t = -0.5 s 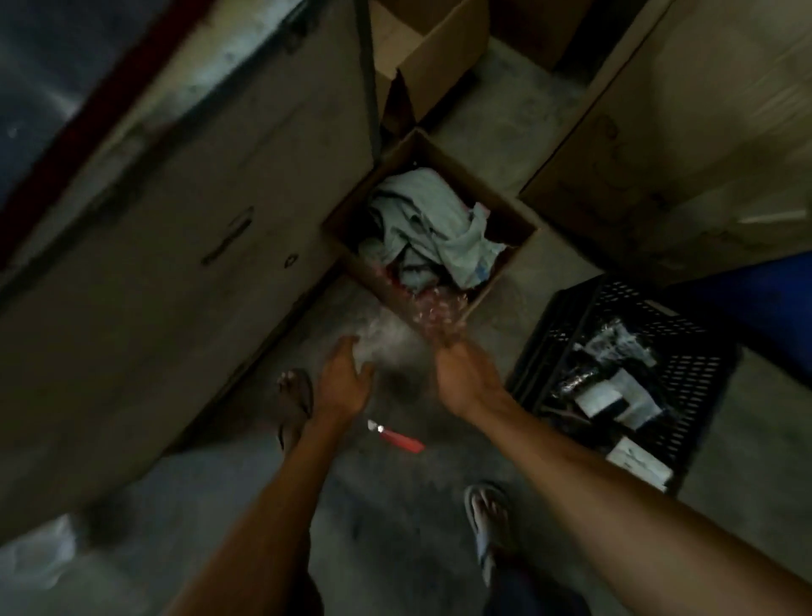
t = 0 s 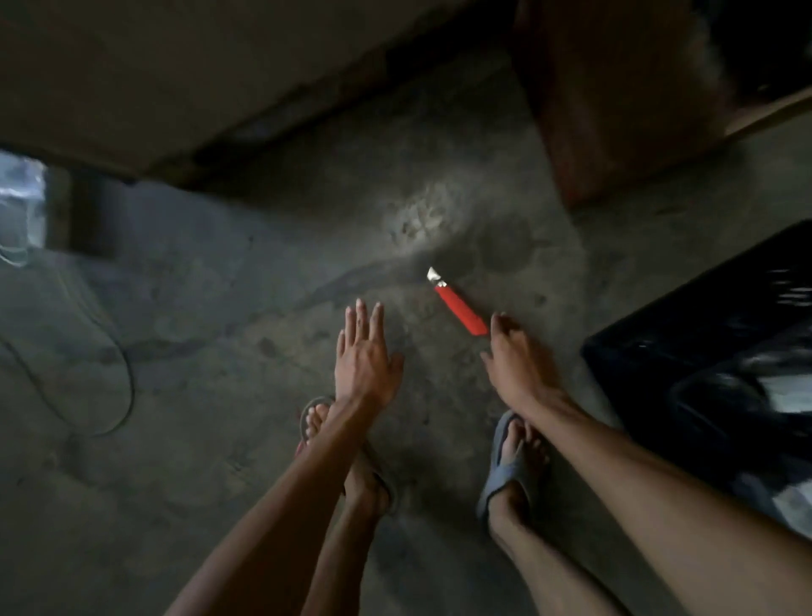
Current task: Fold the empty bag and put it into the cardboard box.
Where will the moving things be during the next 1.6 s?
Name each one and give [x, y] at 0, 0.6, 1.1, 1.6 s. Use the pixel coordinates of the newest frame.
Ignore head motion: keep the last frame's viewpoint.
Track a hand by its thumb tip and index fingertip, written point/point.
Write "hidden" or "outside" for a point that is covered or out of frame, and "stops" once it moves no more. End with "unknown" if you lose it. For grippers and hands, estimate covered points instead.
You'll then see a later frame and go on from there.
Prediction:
left hand: [398, 349]/[372, 300] [385, 336]/[361, 301] unknown
right hand: [482, 348]/[499, 310] [469, 335]/[470, 327] unknown

